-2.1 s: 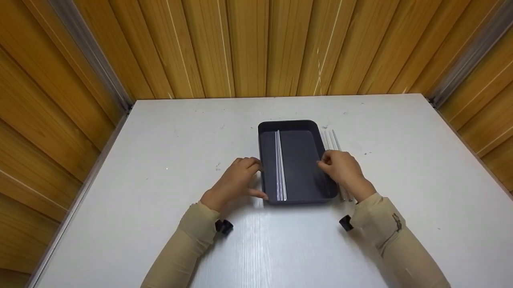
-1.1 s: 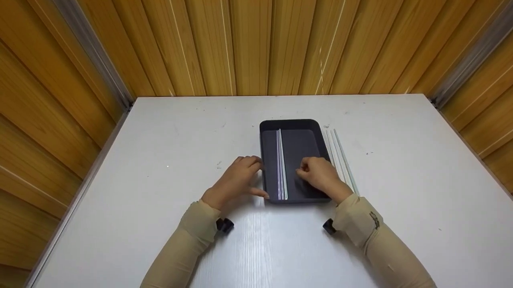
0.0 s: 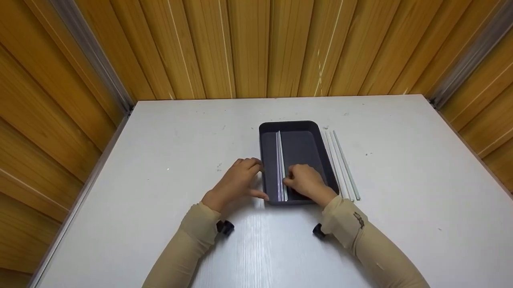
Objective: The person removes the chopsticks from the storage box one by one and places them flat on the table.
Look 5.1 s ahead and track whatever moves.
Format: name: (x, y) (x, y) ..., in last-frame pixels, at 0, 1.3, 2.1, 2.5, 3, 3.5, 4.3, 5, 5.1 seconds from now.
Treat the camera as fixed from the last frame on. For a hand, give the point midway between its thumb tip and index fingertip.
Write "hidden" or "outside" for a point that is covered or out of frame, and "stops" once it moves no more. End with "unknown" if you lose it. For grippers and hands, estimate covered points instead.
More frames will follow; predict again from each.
pale green chopstick: (283, 166) (283, 166) (287, 165) (290, 164) (294, 163) (299, 161) (307, 160) (314, 159) (315, 159)
right hand: (292, 184) (291, 182) (294, 182) (298, 181) (303, 179) (307, 178) (316, 177) (323, 176) (323, 176)

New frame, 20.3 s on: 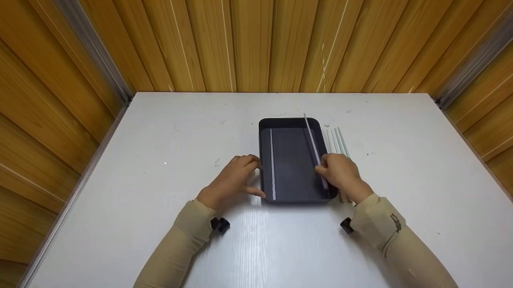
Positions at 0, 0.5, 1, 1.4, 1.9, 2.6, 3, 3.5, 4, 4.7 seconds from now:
lilac chopstick: (315, 151) (323, 151) (330, 153) (337, 157) (345, 159) (352, 161) (355, 162) stops
right hand: (327, 172) (334, 171) (342, 174) (349, 177) (356, 179) (364, 182) (366, 183) stops

